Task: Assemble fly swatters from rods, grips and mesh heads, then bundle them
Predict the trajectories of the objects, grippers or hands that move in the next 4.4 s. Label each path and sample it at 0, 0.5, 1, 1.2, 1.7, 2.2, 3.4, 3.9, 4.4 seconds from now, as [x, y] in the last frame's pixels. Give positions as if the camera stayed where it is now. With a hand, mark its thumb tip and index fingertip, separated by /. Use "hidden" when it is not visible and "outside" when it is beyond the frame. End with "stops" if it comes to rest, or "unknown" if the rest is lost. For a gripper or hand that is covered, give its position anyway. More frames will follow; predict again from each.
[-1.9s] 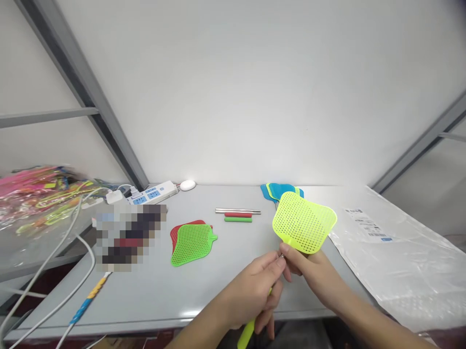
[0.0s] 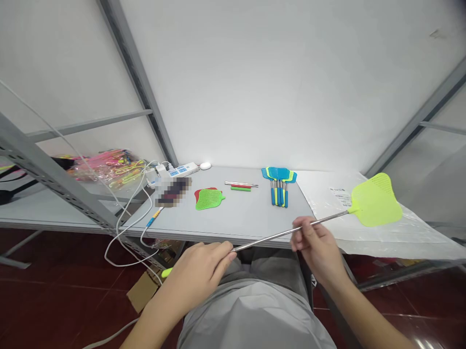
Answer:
yellow-green telescopic fly swatter: [299, 229] [335, 232] [316, 222] [315, 220] [328, 220] [352, 214] [356, 247] [337, 225] [327, 248]
left hand: [231, 254]/[222, 268] [240, 255]/[226, 260] [182, 234]/[178, 245] [185, 233]/[180, 245] [196, 229]/[194, 244] [245, 253]/[248, 257] [237, 247]/[230, 266] [216, 239]/[206, 260] [239, 246]/[228, 268]
right hand: [306, 221]/[299, 224] [298, 235]/[292, 238] [330, 214]/[322, 218] [339, 211]/[333, 214] [315, 218]/[313, 219] [291, 236]/[288, 236] [277, 257]/[276, 251] [313, 229]/[308, 227] [275, 256]/[273, 253]

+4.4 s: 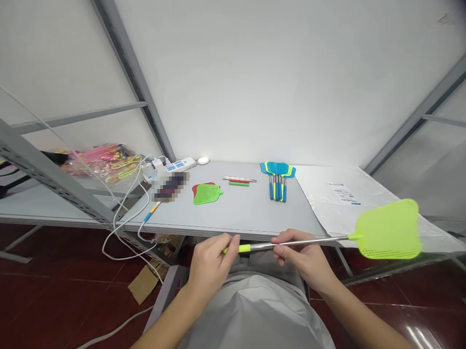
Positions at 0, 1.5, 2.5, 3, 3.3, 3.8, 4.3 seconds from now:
yellow-green telescopic fly swatter: [324, 240] [296, 191] [281, 180] [283, 176] stops
left hand: [236, 240]/[225, 261] [292, 200]/[283, 204] [280, 180]/[278, 184] [277, 174]/[275, 178] [274, 180]/[274, 181] [274, 183]/[273, 183] [274, 182]/[276, 175]
right hand: [272, 249]/[270, 246] [301, 175]/[296, 181] [283, 194]/[281, 190] [279, 195]/[282, 185] [279, 190]/[284, 184] [279, 185]/[278, 182] [278, 186]/[280, 179]

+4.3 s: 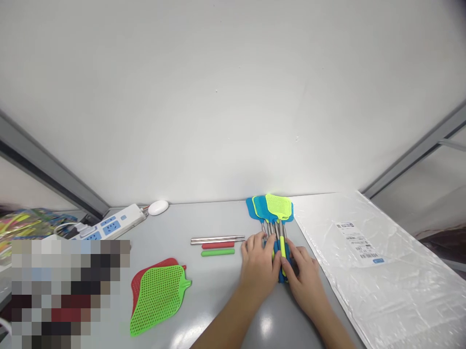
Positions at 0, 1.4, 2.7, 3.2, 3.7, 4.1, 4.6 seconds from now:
green handle grip: [218, 252] [218, 252] [222, 262] [237, 276] [212, 300] [234, 334] outside
telescopic metal rod: [218, 241] [218, 241] [215, 243] [217, 242] [257, 287] [265, 322] outside
left hand: [277, 252]/[277, 236] [278, 252]/[280, 238] [212, 275]/[214, 271] [221, 282]/[224, 283] [208, 315]/[209, 312] outside/[234, 347] outside
right hand: [284, 258]/[284, 239] [288, 253]/[283, 240] [221, 234]/[221, 235] [220, 237]/[222, 238] [278, 300]/[271, 290] [280, 333]/[273, 328] outside

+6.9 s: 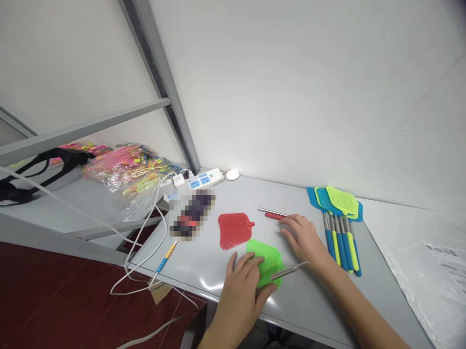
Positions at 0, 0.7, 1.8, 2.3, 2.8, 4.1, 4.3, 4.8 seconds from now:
green mesh swatter head: [267, 261] [302, 246] [380, 239] [376, 239] [379, 242] [373, 233] [378, 237] [384, 236]
green handle grip: [263, 282] [254, 269] [293, 289] [292, 292] [291, 291] [311, 276] [296, 290] [318, 284]
telescopic metal rod: [289, 270] [259, 239] [315, 269] [317, 272] [317, 270] [327, 263] [329, 267] [334, 269]
left hand: [272, 286]/[267, 275] [262, 261]/[264, 277] [304, 289]/[302, 297] [307, 291]/[303, 303] [306, 290]/[302, 298] [313, 268]/[311, 284] [267, 234]/[286, 249] [337, 283]/[328, 290]
right hand: [283, 230]/[279, 225] [306, 247]/[303, 250] [380, 242]/[361, 254] [375, 243]/[361, 255] [379, 246]/[361, 252] [346, 244]/[333, 251] [346, 247]/[334, 256] [347, 249]/[336, 255]

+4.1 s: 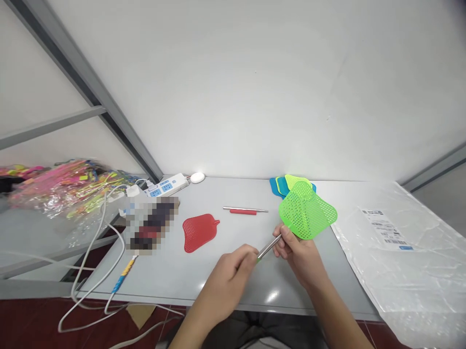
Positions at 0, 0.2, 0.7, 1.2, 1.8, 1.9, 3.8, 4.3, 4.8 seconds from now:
green mesh swatter head: [307, 211] [309, 214] [314, 212] [353, 212] [456, 226] outside hidden hidden hidden
green handle grip: [257, 261] [240, 277] [263, 266] [197, 288] [204, 260] [208, 263] [154, 274] [165, 250] [197, 240]
telescopic metal rod: [269, 246] [269, 249] [277, 250] [283, 245] [331, 242] [337, 244] [308, 272] [304, 239] [323, 257]
left hand: [256, 253]/[259, 268] [215, 232]/[235, 241] [276, 261]/[273, 270] [253, 263]/[247, 278] [259, 256]/[250, 262] [270, 260]/[257, 265] [164, 269]/[181, 265] [184, 244]/[200, 244] [218, 240]/[234, 241]
right hand: [283, 226]/[276, 234] [283, 229]/[276, 238] [286, 230]/[281, 237] [321, 223]/[313, 228] [302, 238]/[292, 242] [291, 246]/[281, 254] unknown

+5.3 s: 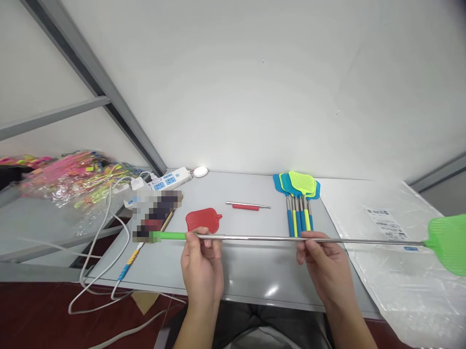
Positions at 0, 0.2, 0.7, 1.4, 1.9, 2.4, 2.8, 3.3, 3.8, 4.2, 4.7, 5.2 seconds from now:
green mesh swatter head: [449, 245] [430, 234] [426, 239] [409, 243] [369, 232] [323, 229] [354, 217] [292, 172] [295, 177] [294, 179] stops
green handle grip: [170, 236] [157, 236] [158, 236] [201, 233] [168, 232] [224, 243] [268, 249] [292, 249] [297, 228] [300, 227] [300, 220] [300, 220]
telescopic metal rod: [306, 239] [288, 234] [286, 236] [294, 237] [259, 231] [268, 237] [303, 236] [292, 204] [294, 198] [296, 199] [296, 203] [296, 203]
red handle grip: [245, 207] [245, 207] [245, 207] [245, 207] [245, 207] [245, 207] [245, 207] [245, 207] [245, 207] [245, 207] [237, 206] [249, 216]
left hand: [188, 234]/[205, 230] [175, 232]/[193, 229] [178, 231]/[193, 231] [221, 229]/[235, 229] [190, 225]/[200, 225] [251, 236]/[254, 234] [262, 251]/[265, 251] [299, 211]/[293, 225] [298, 199]/[295, 209] [300, 199]/[296, 209] [267, 209]/[267, 215] [245, 220]/[244, 215]
right hand: [308, 240]/[303, 234] [335, 233]/[329, 230] [324, 234]/[321, 231] [321, 236]/[316, 234] [354, 231]/[357, 228] [302, 233]/[304, 237] [333, 223]/[340, 235] [315, 220]/[316, 207] [309, 219]/[307, 213] [309, 220]/[307, 213] [314, 221]/[311, 216] [264, 209]/[260, 208]

